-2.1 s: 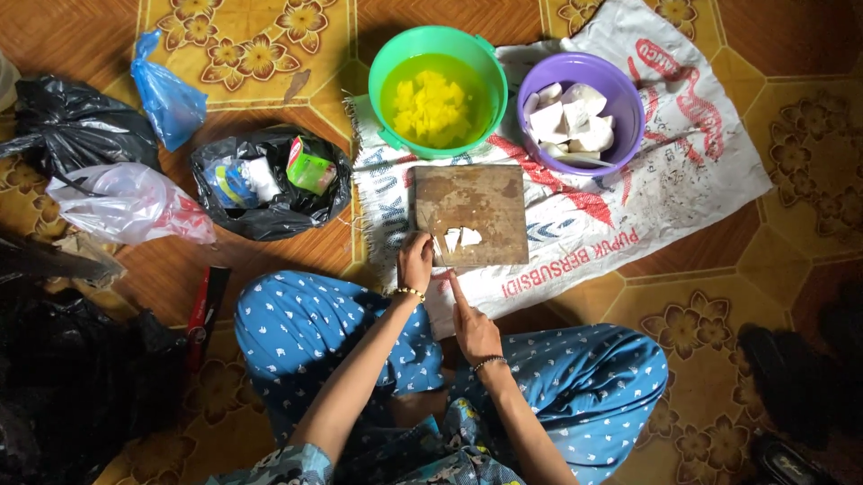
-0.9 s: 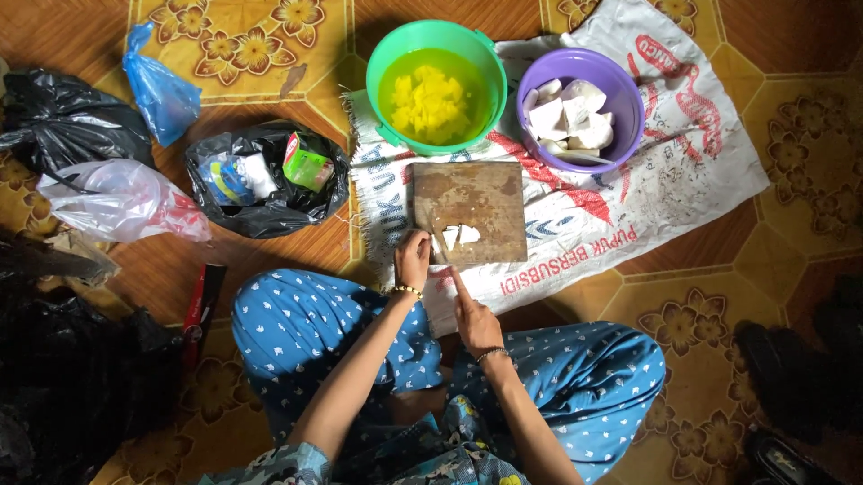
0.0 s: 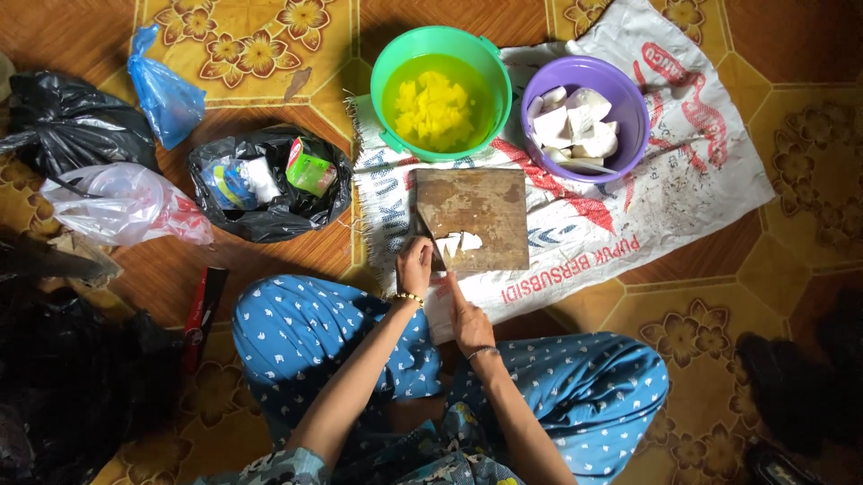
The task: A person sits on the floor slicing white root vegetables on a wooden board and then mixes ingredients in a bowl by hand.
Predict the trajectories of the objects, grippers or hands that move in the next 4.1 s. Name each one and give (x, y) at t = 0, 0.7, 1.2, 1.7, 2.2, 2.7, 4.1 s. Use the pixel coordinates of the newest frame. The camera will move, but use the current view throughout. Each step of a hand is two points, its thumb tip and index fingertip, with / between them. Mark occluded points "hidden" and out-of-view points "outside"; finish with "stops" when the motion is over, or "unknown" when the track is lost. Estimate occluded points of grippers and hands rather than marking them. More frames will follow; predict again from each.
red-handled kitchen knife: (440, 255) (440, 256) (437, 250) (444, 254) (443, 260) (439, 262) (510, 232)
left hand: (430, 245)/(433, 245) (427, 244)/(431, 241) (429, 242)/(431, 244) (429, 244)/(431, 247) (427, 246)/(428, 243) (426, 248)/(428, 242) (429, 268)/(418, 248)
right hand: (454, 303)/(451, 271) (454, 312)/(450, 280) (452, 306)/(446, 273) (460, 313)/(456, 279) (457, 318)/(452, 286) (452, 317)/(446, 285) (520, 282)/(520, 268)

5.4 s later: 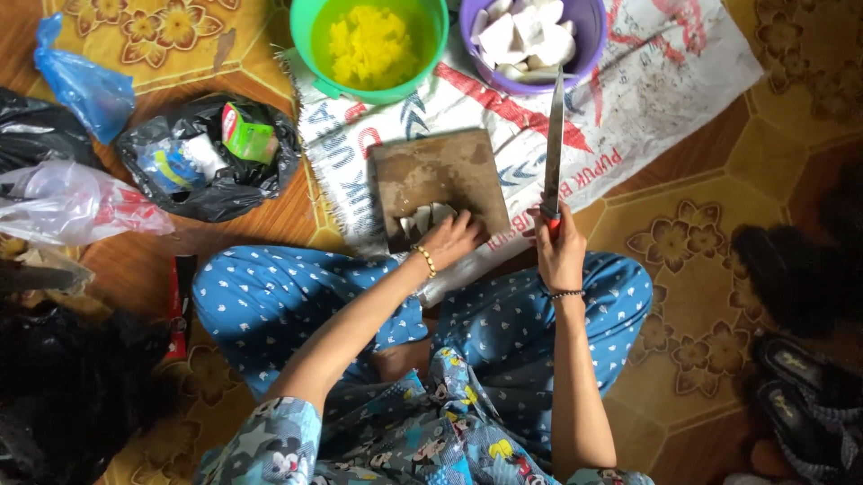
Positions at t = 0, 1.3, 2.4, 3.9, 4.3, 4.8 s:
red-handled kitchen knife: (553, 159) (487, 218) (466, 206) (404, 197) (395, 222) (390, 221)
bunch of white root vegetable slices: (427, 218) (425, 199) (419, 219) (430, 205) stops
left hand: (470, 231)/(480, 228) (473, 212)/(479, 209) (429, 232)/(435, 228) (385, 221)/(384, 219) stops
right hand: (534, 217)/(544, 198) (484, 222)/(524, 205) (464, 202)/(502, 171) (420, 243)/(421, 240) (404, 259)/(406, 254) (400, 264)/(406, 261)

